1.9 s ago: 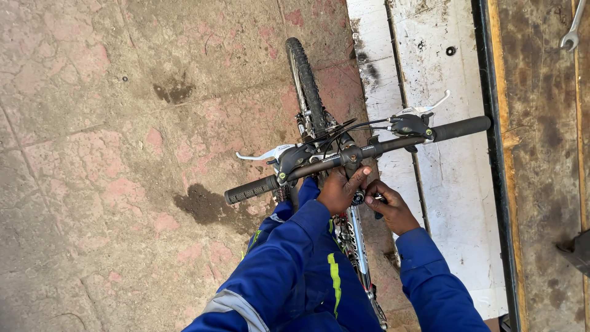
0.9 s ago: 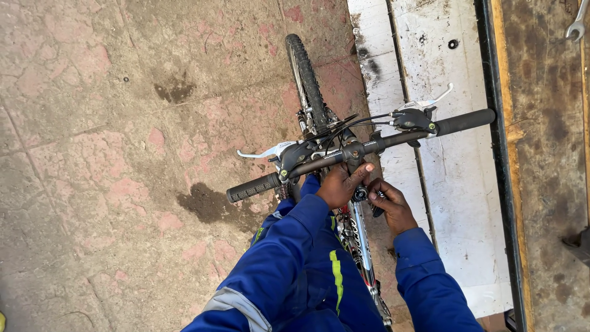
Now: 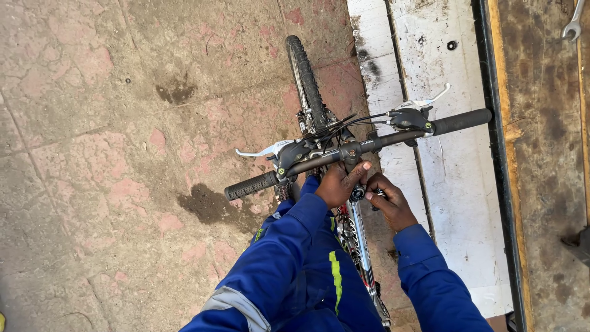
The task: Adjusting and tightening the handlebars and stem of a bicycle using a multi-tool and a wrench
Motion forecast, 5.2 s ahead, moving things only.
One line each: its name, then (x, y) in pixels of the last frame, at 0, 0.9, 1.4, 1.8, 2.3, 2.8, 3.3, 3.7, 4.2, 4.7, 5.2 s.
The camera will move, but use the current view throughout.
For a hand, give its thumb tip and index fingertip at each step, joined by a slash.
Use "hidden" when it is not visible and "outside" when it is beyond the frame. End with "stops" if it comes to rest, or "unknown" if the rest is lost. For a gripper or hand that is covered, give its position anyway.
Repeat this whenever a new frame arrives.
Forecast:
black folding multi-tool: (376, 200) (376, 197) (379, 211) (383, 212) (373, 208) (377, 199) (367, 197) (362, 197) (363, 198) (361, 201) (366, 207)
mountain bicycle: (349, 154) (350, 152) (347, 153) (343, 153) (344, 153) (342, 154) (332, 156) (329, 157) (327, 157) (326, 156) (332, 155)
left hand: (368, 162)/(366, 181) (368, 160)/(367, 181) (367, 160)/(366, 180) (363, 163)/(362, 182) (361, 160)/(362, 181) (361, 164)/(360, 182) (351, 164)/(352, 182) (347, 163)/(349, 183) (344, 164)/(345, 184) (344, 162)/(344, 185) (347, 165)/(344, 184)
right hand: (367, 189)/(370, 196) (368, 188)/(370, 195) (362, 188)/(362, 199) (363, 199)/(362, 194) (360, 205)/(360, 203) (365, 190)/(360, 196) (353, 193)/(353, 197) (348, 193)/(348, 197) (347, 200)/(356, 189) (349, 197)/(347, 201) (358, 214)/(365, 186)

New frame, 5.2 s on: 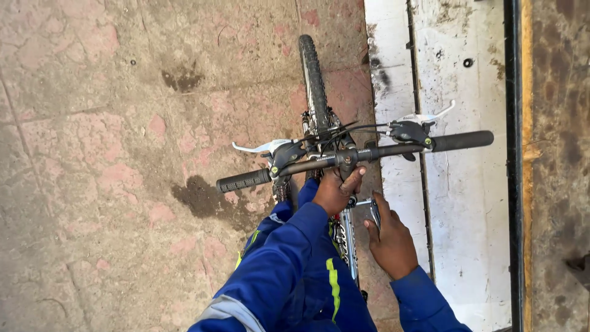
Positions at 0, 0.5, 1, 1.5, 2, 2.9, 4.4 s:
black folding multi-tool: (375, 214) (381, 209) (387, 220) (385, 219) (384, 202) (386, 208) (394, 198)
left hand: (362, 170)/(356, 189) (366, 170)/(359, 191) (368, 166)/(363, 190) (364, 166)/(360, 190) (364, 166)/(359, 188) (368, 164)/(362, 186) (335, 217)/(327, 206)
right hand: (367, 220)/(376, 192) (365, 225)/(374, 187) (368, 218)/(379, 199) (369, 214)/(368, 203) (373, 211)/(366, 200) (371, 198)/(372, 205) (383, 184)/(381, 192)

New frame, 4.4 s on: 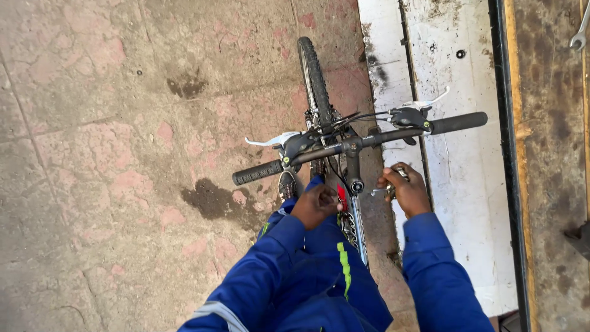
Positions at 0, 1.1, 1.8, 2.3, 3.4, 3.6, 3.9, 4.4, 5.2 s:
black folding multi-tool: (396, 182) (368, 234) (372, 223) (364, 219) (372, 230) (376, 240) (387, 198) (377, 184) (368, 186)
mountain bicycle: (351, 148) (351, 148) (351, 148) (351, 148) (351, 148) (351, 148) (351, 148) (339, 147) (341, 146)
left hand: (342, 204)/(334, 195) (365, 222)/(361, 222) (366, 231)/(361, 206) (366, 226)/(343, 208) (361, 238)/(361, 224) (370, 241)/(371, 228) (346, 196)/(334, 186) (348, 198)/(332, 174) (353, 196)/(339, 182)
right hand: (386, 169)/(384, 177) (377, 234)/(367, 215) (367, 232)/(375, 205) (374, 222)/(380, 234) (365, 234)/(367, 234) (361, 245)/(361, 233) (376, 193)/(368, 191) (365, 176)/(357, 177) (353, 181)/(353, 186)

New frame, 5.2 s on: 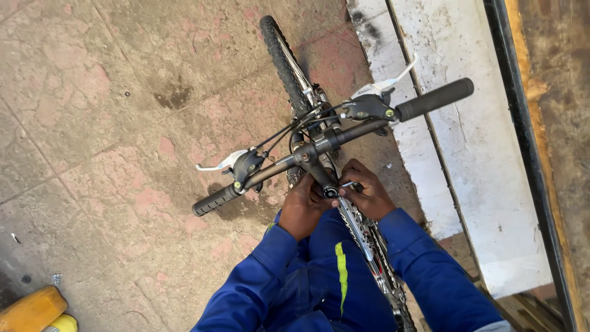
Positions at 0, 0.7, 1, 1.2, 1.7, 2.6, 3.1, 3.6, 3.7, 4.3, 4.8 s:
black folding multi-tool: (355, 186) (370, 179) (374, 180) (376, 178) (396, 183) (370, 183) (366, 184) (366, 183) (364, 180) (369, 182) (380, 171)
mountain bicycle: (306, 156) (327, 146) (330, 146) (333, 144) (332, 143) (331, 142) (331, 140) (338, 138) (335, 139) (339, 138) (349, 131)
left hand: (340, 200)/(324, 185) (351, 197)/(331, 168) (353, 194)/(332, 167) (354, 195)/(333, 166) (348, 194)/(332, 166) (345, 193)/(329, 168) (344, 193)/(328, 168) (352, 193)/(336, 168) (351, 194)/(332, 166) (354, 195)/(338, 170) (337, 212)/(330, 196)
right hand: (337, 184)/(339, 188) (356, 178)/(359, 183) (357, 177)/(359, 175) (364, 174)/(365, 160) (388, 169)/(386, 174) (354, 182)/(361, 183) (354, 184)/(361, 184) (366, 160)/(367, 168) (361, 158)/(363, 172) (364, 158)/(363, 170) (385, 151)/(371, 171)

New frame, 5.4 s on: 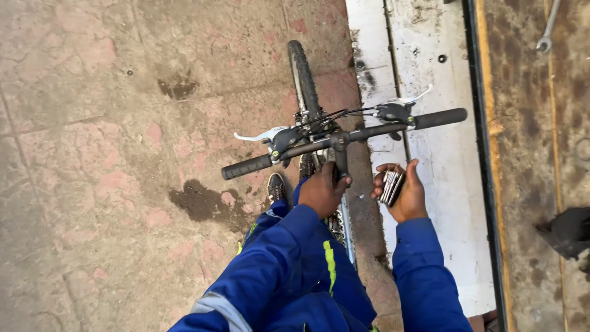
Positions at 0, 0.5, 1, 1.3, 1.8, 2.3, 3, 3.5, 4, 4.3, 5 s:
black folding multi-tool: (391, 187) (371, 207) (361, 208) (357, 208) (367, 210) (363, 205) (359, 202) (366, 203) (365, 195) (365, 190) (490, 77)
silver open-ended wrench: (551, 18) (551, 18) (551, 18) (551, 18) (551, 18) (551, 18) (551, 18) (551, 18) (551, 18) (551, 18) (575, 6)
left hand: (349, 180)/(333, 168) (354, 198)/(350, 183) (362, 226)/(362, 209) (356, 221)/(355, 213) (351, 233)/(345, 230) (357, 214)/(357, 184) (355, 214)/(356, 206) (354, 223)/(351, 220) (351, 184)/(351, 169) (357, 167)/(378, 177) (498, 62)/(499, 50)
right hand: (418, 160)/(378, 168) (400, 178)/(357, 183) (387, 181)/(357, 187) (375, 180)/(351, 188) (391, 183)/(364, 188) (379, 190)/(363, 187) (366, 186)/(352, 188) (380, 178)/(365, 181) (387, 169)/(358, 171) (418, 152)/(412, 145) (549, 51)/(555, 55)

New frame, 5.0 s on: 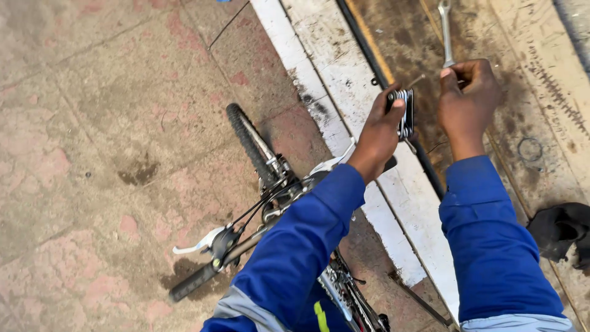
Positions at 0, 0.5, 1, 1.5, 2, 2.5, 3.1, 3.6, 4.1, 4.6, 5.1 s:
black folding multi-tool: (402, 113) (408, 93) (367, 150) (336, 226) (332, 247) (331, 250) (335, 265) (326, 264) (327, 270) (318, 272) (310, 265)
silver open-ended wrench: (446, 37) (433, 40) (415, 154) (371, 266) (355, 311) (356, 317) (369, 287) (471, 281) (480, 153) (472, 191) (472, 191)
left hand: (401, 101)/(401, 85) (407, 81)/(409, 65) (362, 124)/(380, 123) (330, 205)/(351, 204) (321, 230)/(346, 230) (323, 236)/(345, 232) (324, 239)/(352, 238) (345, 268)/(341, 255) (346, 276)/(336, 260) (331, 261)/(328, 255) (310, 246)/(314, 236)
right hand: (449, 70)/(455, 72) (422, 68)/(441, 67) (421, 176)/(415, 173) (405, 269)/(392, 248) (387, 307)/(384, 291) (378, 306)/(375, 303) (385, 289)/(372, 277) (462, 290)/(442, 290) (472, 174)/(490, 164) (344, 269)/(338, 264) (339, 283)/(339, 280)

